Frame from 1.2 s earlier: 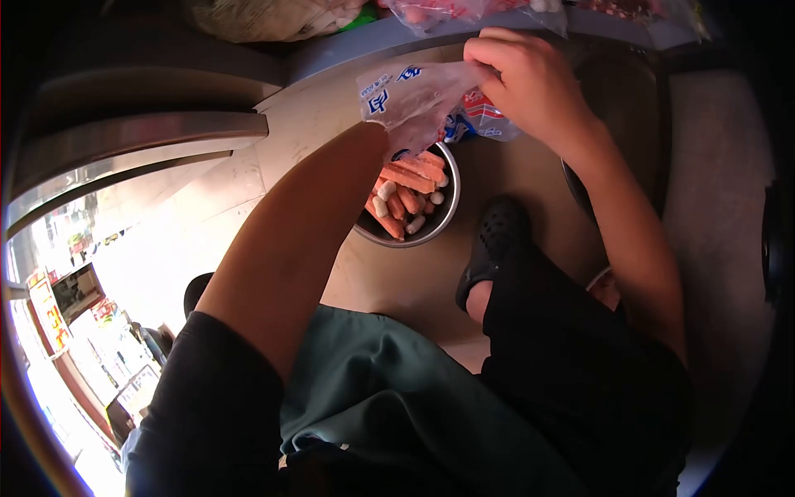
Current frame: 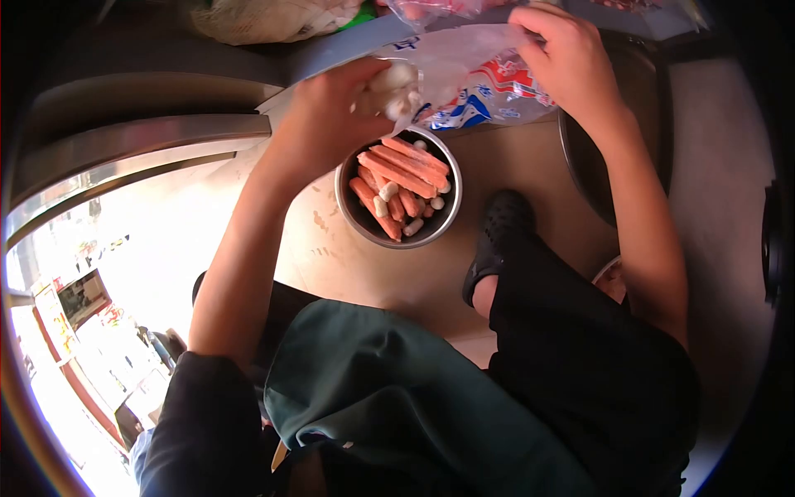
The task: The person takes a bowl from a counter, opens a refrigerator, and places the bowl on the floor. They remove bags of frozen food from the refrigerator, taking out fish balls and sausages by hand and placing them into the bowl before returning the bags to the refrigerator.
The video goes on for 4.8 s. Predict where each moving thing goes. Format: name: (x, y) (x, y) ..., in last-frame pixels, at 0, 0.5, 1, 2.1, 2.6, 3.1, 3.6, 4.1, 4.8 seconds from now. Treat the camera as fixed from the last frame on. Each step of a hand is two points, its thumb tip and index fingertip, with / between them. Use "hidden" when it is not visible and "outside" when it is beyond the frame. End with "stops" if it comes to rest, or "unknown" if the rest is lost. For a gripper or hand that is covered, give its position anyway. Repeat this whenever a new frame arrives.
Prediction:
clear plastic bag with blue and red print: (470, 80) (453, 85) (450, 87) (448, 86) (426, 94) (434, 110) (443, 101) (441, 103) (454, 78)
handful of white fish balls: (391, 91) (375, 189) (372, 203) hidden hidden hidden hidden hidden hidden
left hand: (382, 124)/(380, 83) (379, 207)/(381, 177) (377, 199)/(384, 180) (362, 177)/(365, 159) (439, 93)/(445, 80) (463, 112)/(466, 100) (477, 111)/(478, 102) (469, 104)/(467, 97) (346, 162)/(360, 147)
right hand: (527, 32)/(537, 35) (519, 32)/(524, 26) (513, 28)/(525, 33) (513, 32)/(521, 30) (472, 39)/(482, 41) (455, 76)/(459, 77) (477, 80)/(473, 74) (491, 74)/(488, 68) (508, 28)/(498, 15)

